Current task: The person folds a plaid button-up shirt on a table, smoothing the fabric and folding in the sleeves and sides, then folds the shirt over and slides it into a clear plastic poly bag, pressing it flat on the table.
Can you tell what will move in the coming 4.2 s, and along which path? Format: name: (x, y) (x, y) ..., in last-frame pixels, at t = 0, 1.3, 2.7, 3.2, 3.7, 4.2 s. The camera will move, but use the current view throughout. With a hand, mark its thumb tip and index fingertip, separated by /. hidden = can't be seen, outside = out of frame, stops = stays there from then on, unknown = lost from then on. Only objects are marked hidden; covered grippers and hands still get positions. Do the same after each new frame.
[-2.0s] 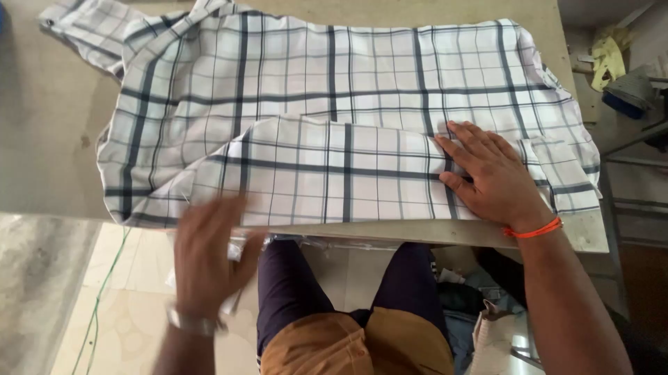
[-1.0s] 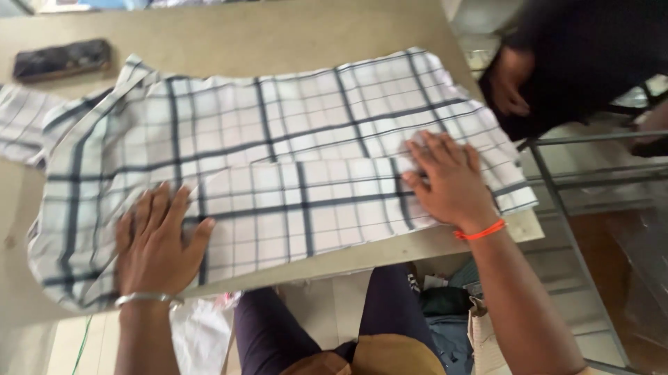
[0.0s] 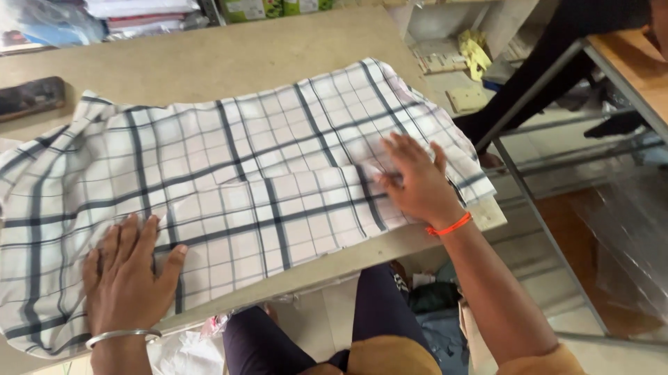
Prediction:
right hand: (379, 178)/(383, 141) (479, 304)/(467, 318) (419, 189)/(427, 155) (423, 194)/(431, 161) stops

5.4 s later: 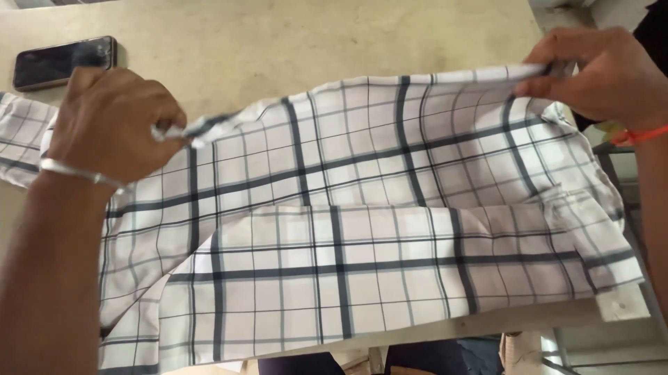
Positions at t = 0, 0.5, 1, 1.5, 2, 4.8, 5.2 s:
white plaid button-up shirt: (339, 214) (320, 230) stops
pale yellow-green shirt: hidden hidden (630, 126) (630, 126) (646, 330) outside outside
left hand: (186, 142)/(176, 131) (157, 233)/(164, 203) (273, 227)/(269, 179) (300, 212)/(288, 166) (298, 206)/(288, 162) (11, 187)/outside (145, 237)/(112, 206)
right hand: (523, 93)/(531, 73) (544, 199)/(549, 194) (472, 207)/(469, 166) (477, 195)/(492, 142) outside unknown

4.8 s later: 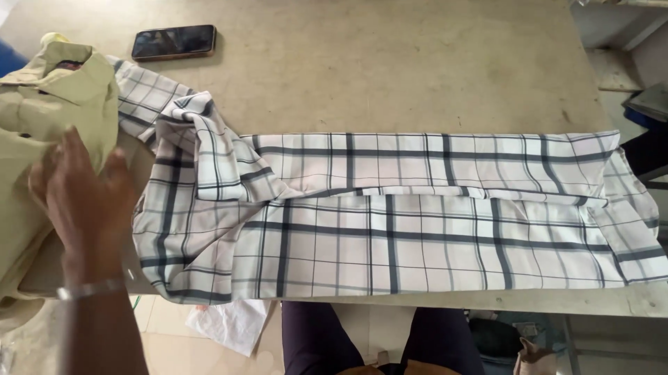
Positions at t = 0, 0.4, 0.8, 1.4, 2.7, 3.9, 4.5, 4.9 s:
white plaid button-up shirt: (381, 208) (381, 208) (395, 216) (395, 212) (394, 212) (399, 222) (391, 223) (387, 223)
pale yellow-green shirt: (42, 146) (128, 143) stops
left hand: (119, 159)/(69, 135) (223, 218)/(196, 186) (130, 101)/(132, 125) (159, 23)/(152, 19) (265, 169)/(279, 154) (244, 145)/(253, 147) (319, 184)/(324, 153) (316, 195)/(328, 161)

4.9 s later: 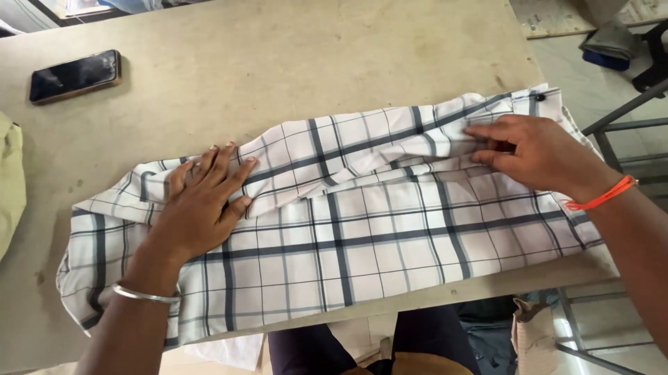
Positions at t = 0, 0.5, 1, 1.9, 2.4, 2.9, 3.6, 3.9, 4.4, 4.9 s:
white plaid button-up shirt: (329, 214) (330, 217) (335, 198) (388, 211) (366, 191) (363, 188) (368, 196) (371, 194) (360, 195) (350, 205)
left hand: (246, 199)/(253, 163) (248, 200)/(255, 163) (267, 206)/(240, 171) (323, 160)/(321, 109) (286, 159)/(273, 120) (403, 359)/(374, 303) (448, 348)/(453, 336) (445, 344)/(442, 333) (408, 335)/(399, 306) outside/(385, 341)
right hand: (478, 159)/(466, 131) (509, 141)/(499, 113) (505, 153)/(540, 90) (616, 316)/(612, 299) (539, 340)/(528, 321) (536, 339)/(527, 319) (529, 344)/(523, 330) (527, 343)/(522, 328) (503, 351)/(501, 343) outside/(464, 360)

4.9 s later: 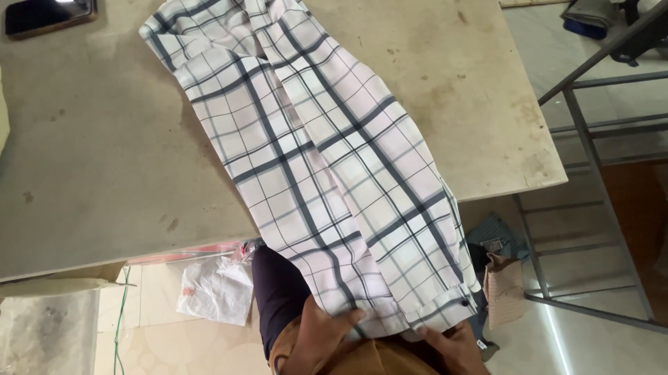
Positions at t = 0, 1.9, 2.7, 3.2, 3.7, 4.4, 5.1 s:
white plaid button-up shirt: (324, 161) (306, 123) (314, 124) (319, 132) (323, 147) (329, 151) (332, 167)
left hand: (364, 314)/(353, 284) (311, 301)/(303, 278) (310, 296)/(309, 282) (321, 303)/(316, 288) (314, 313)/(281, 285) (319, 313)/(283, 285) (314, 342)/(323, 319)
right hand: (430, 327)/(431, 308) (256, 56)/(253, 33) (437, 223)/(454, 187) (389, 239)/(401, 212) (407, 263)/(417, 220) (423, 277)/(456, 223) (472, 338)/(446, 290)

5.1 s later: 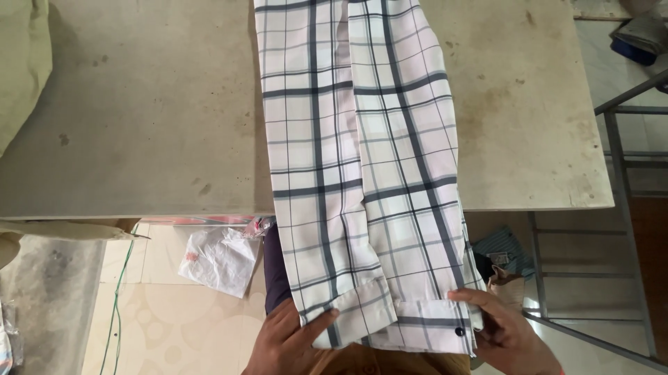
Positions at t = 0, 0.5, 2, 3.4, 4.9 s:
white plaid button-up shirt: (360, 156) (362, 172) (367, 184) (350, 113) (354, 114)
left hand: (321, 329)/(334, 309) (333, 340)/(332, 317) (321, 353)/(320, 356) (282, 92)/(258, 57) (323, 79)/(280, 37)
right hand: (476, 348)/(456, 297) (474, 360)/(460, 302) (502, 364)/(494, 341) (411, 64)/(429, 13) (417, 62)/(438, 15)

